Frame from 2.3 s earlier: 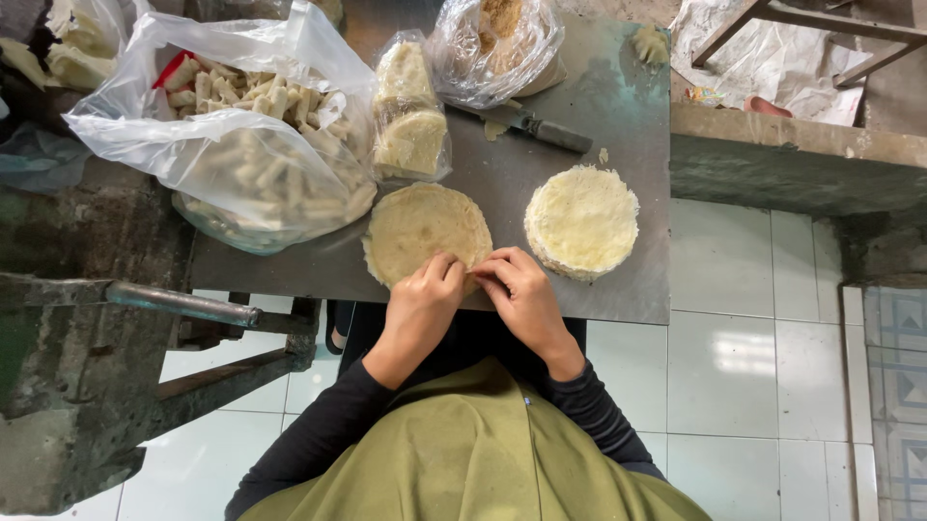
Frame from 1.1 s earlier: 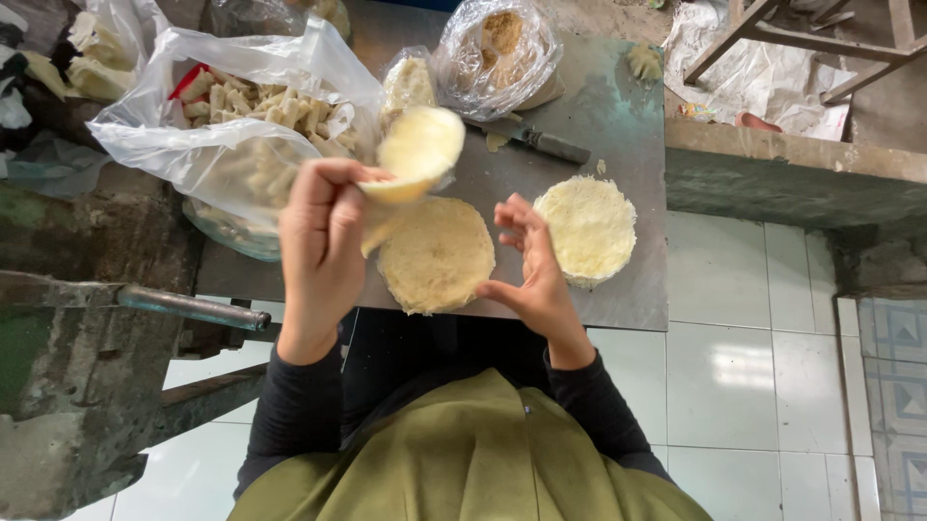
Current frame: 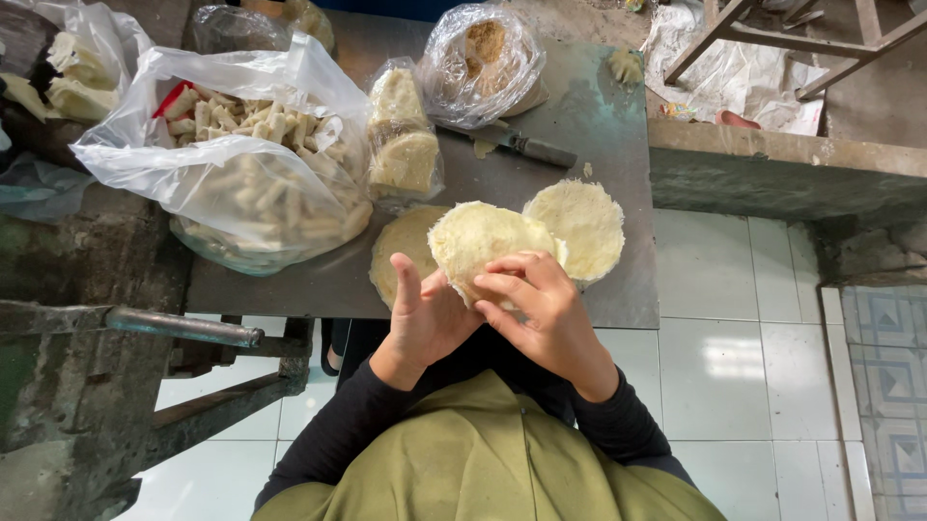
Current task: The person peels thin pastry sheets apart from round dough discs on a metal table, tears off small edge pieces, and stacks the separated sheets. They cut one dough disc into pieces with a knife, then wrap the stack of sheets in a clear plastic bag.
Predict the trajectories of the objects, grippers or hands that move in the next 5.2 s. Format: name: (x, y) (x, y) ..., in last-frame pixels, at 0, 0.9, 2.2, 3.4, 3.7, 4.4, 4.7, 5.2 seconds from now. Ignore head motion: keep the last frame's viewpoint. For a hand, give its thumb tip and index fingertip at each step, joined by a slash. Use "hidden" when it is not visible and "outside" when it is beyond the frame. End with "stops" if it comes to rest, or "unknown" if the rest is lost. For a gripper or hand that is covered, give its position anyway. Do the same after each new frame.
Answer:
thin bundle of round pastry sheets: (485, 246) (513, 242) (535, 252) (509, 159) (498, 169) (525, 246) stops
single thin pastry sheet: hidden hidden (639, 229) (680, 108) (667, 121) (709, 126) (743, 195) (810, 210)
left hand: (389, 259)/(491, 245) (529, 221)/(540, 229) (563, 244)/(581, 231) (540, 103)/(548, 92) (522, 116)/(533, 105) (634, 165)/(627, 84) (721, 181)/(723, 167) (793, 228)/(813, 182)
right hand: (483, 306)/(480, 279) (554, 207)/(554, 197) (668, 188)/(650, 187) (661, 123)/(669, 114) (637, 132)/(647, 127) (721, 129)/(715, 134) (785, 174)/(786, 176) (830, 187)/(834, 183)

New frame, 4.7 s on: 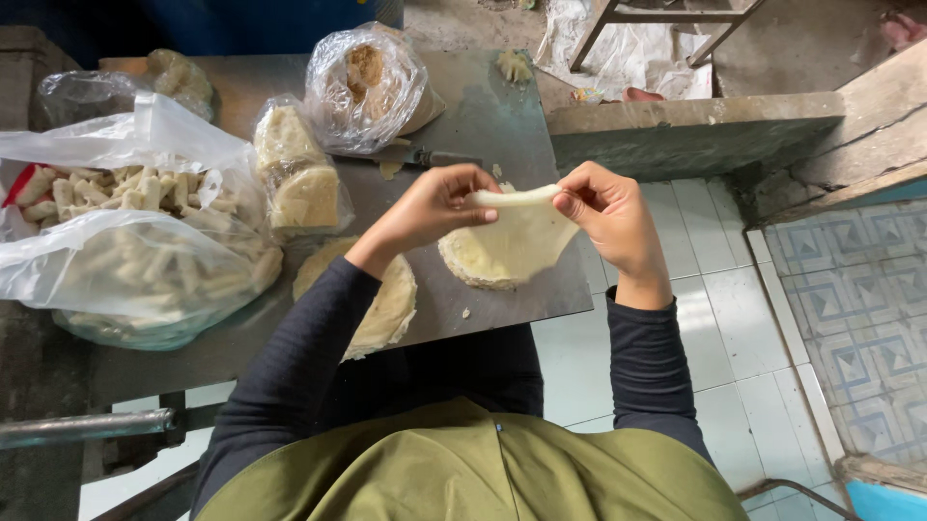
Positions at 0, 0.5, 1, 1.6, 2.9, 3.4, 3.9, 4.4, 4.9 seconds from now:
thin bundle of round pastry sheets: (365, 300) (365, 300) (365, 300) (365, 300) (399, 264) (414, 260) (422, 290) (403, 284) (344, 282)
single thin pastry sheet: (521, 229) (589, 233) (597, 246) (559, 221) (493, 196) stops
single thin pastry sheet: hidden hidden hidden hidden hidden hidden hidden (463, 253) (560, 114)
left hand: (498, 216)/(500, 199) (582, 255)/(588, 200) (575, 236)/(564, 222) (517, 248)/(522, 251) (391, 284)/(392, 267) (414, 278)/(416, 268) (376, 270)/(400, 255) (353, 265)/(359, 247) (296, 262)/(314, 242)
right hand: (554, 198)/(559, 199) (605, 203)/(605, 198) (636, 238)/(634, 225) (591, 265)/(569, 258) (409, 289)/(409, 276) (439, 268)/(437, 265) (447, 250)/(431, 239) (474, 231)/(469, 232) (537, 122)/(545, 125)

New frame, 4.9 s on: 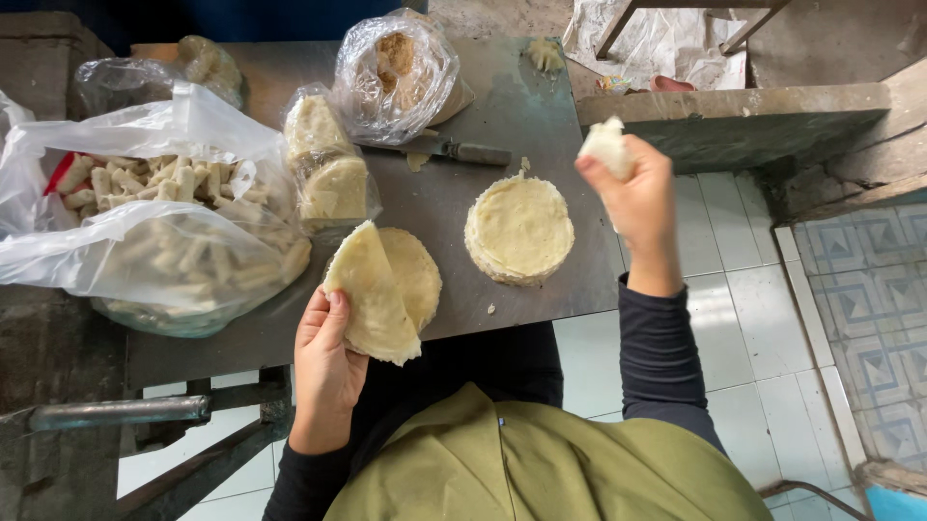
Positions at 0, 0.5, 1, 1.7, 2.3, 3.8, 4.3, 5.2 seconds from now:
thin bundle of round pastry sheets: (371, 294) (375, 287) (433, 261) (449, 258) (442, 250) (413, 271) (355, 257) (415, 238)
single thin pastry sheet: (605, 149) (509, 210) (503, 207) (503, 207) (503, 207) (503, 207) (503, 207) hidden
single thin pastry sheet: hidden hidden hidden hidden hidden (451, 267) (550, 143) (502, 205)
left hand: (334, 294)/(352, 273) (326, 285)/(343, 270) (401, 271)/(410, 260) (425, 255)/(437, 249) (426, 254)/(429, 250) (403, 248)/(412, 232) (306, 245)/(334, 223) (358, 248)/(407, 229)
right hand: (581, 157)/(588, 158) (474, 234)/(479, 229) (420, 307)/(443, 271) (434, 278)/(454, 243) (452, 243)/(448, 235) (453, 229)/(444, 233) (559, 130)/(553, 134) (455, 276)/(462, 240)

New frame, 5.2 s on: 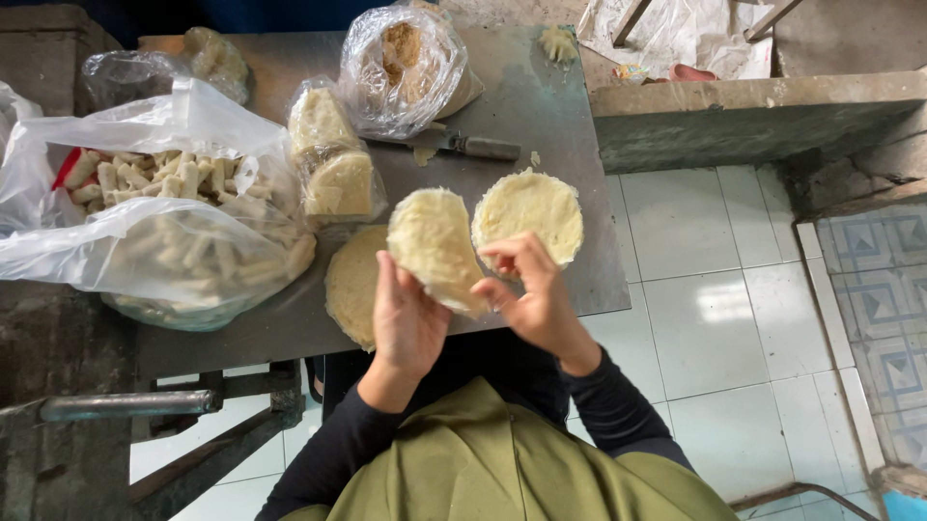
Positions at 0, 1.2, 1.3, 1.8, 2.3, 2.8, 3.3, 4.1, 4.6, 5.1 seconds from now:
thin bundle of round pastry sheets: (437, 249) (455, 285) (443, 281) (391, 283) (345, 304) stops
single thin pastry sheet: hidden hidden (469, 284) (589, 159) (527, 207) (520, 225) hidden hidden hidden hidden
thick stack of pale pastry sheets: (527, 223) (527, 223) (527, 223) (527, 223) (527, 223) (527, 223) (524, 216) (511, 229) (488, 230) (488, 230)
knife with dark handle: (452, 142) (452, 142) (452, 142) (452, 142) (452, 142) (452, 142) (507, 116) (526, 232) (497, 211) (493, 231)
left hand: (382, 259)/(430, 240) (438, 279)/(446, 255) (433, 268)/(439, 253) (345, 259)/(358, 247) (337, 248)/(319, 229) (499, 291)/(503, 244) (542, 283)/(551, 232) (466, 232)/(546, 200) (442, 226)/(524, 190) (437, 228)/(516, 191)
right hand: (478, 292)/(485, 254) (463, 256)/(459, 257) (477, 241)/(469, 251) (622, 122)/(610, 128) (496, 238)/(497, 224) (486, 160)/(498, 136) (524, 134)/(525, 109) (526, 275)/(532, 224) (501, 263)/(502, 203) (500, 286)/(499, 228)

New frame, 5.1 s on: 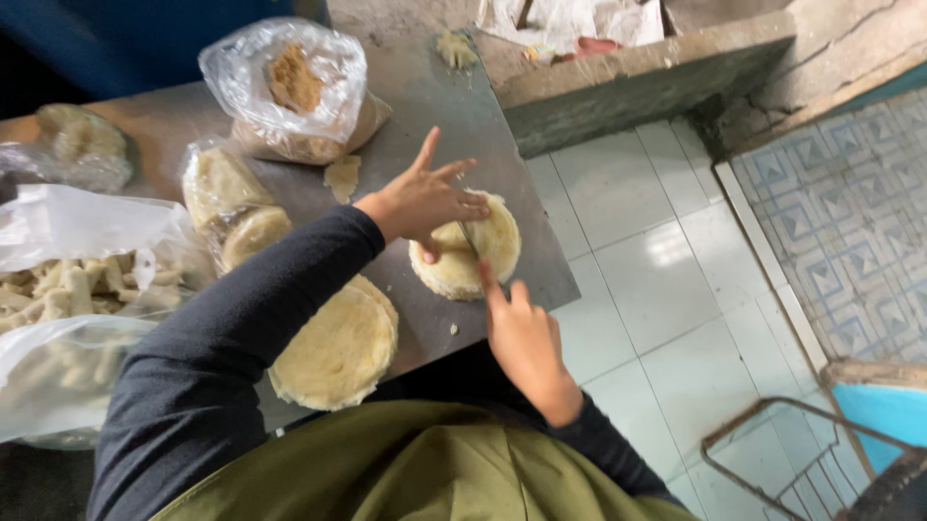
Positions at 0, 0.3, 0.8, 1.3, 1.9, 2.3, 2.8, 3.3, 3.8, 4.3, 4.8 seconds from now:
knife with dark handle: (478, 260) (463, 242) (471, 266) (478, 292) (465, 270) (472, 287) (473, 292) (466, 276) (469, 282) (466, 283) (470, 294)
left hand: (421, 264)/(486, 214) (416, 262)/(482, 217) (413, 267)/(480, 223) (416, 277)/(483, 234) (417, 281)/(484, 239) (413, 278)/(482, 237) (414, 281)/(475, 229) (454, 315)/(466, 222) (442, 312)/(472, 222) (420, 284)/(467, 218) (419, 280)/(466, 214)
right hand: (494, 307)/(482, 256) (476, 287)/(465, 235) (486, 312)/(475, 264) (491, 340)/(484, 295) (472, 308)/(467, 264) (484, 339)/(478, 295) (484, 337)/(480, 296) (481, 302)/(470, 261) (484, 306)/(468, 264) (480, 332)/(472, 287) (488, 349)/(481, 305)

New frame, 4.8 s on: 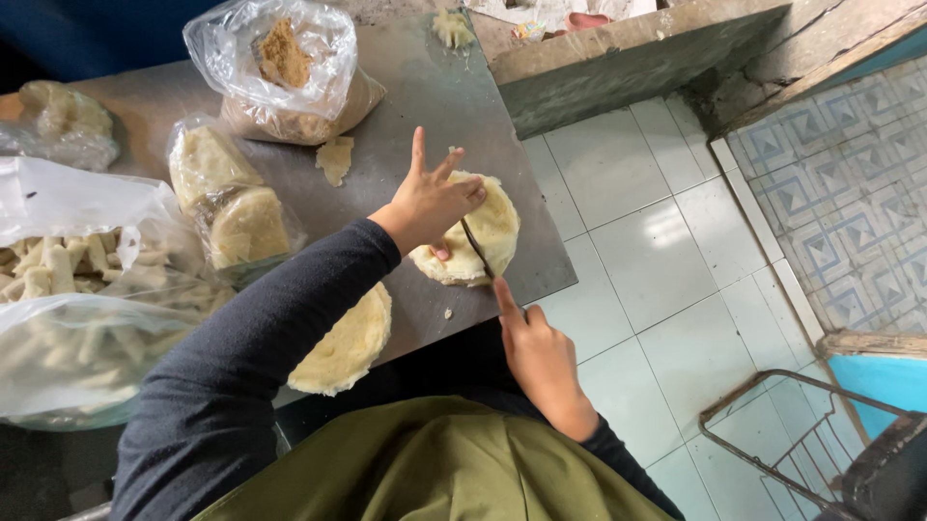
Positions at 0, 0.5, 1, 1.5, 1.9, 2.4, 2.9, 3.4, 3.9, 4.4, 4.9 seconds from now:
thick stack of pale pastry sheets: (463, 229) (463, 229) (463, 229) (454, 232) (457, 226) (449, 226) (448, 222) (444, 220) (441, 222) (531, 223) (427, 220)
half-round stack of pastry sheets: hidden hidden hidden hidden hidden hidden (422, 235) (418, 231) (410, 232) (362, 235) (302, 256)
knife with dark handle: (487, 271) (478, 256) (473, 253) (591, 279) (480, 120) (457, 114) stops
left hand: (436, 257)/(483, 193) (429, 263)/(478, 196) (428, 268)/(480, 200) (483, 215)/(479, 169) (482, 223)/(489, 181) (458, 192)/(456, 153) (428, 207)/(408, 177) (420, 229)/(415, 186) (423, 226)/(408, 216) (370, 239)/(353, 190) (319, 271)/(303, 195)
right hand: (505, 322)/(500, 279) (493, 303)/(486, 262) (496, 308)/(487, 264) (629, 346)/(622, 307) (500, 158)/(498, 123) (457, 214)/(462, 176) (451, 194)/(441, 183) (452, 193)/(433, 169) (451, 197)/(432, 175) (520, 212)/(489, 192) (395, 236)/(365, 203)

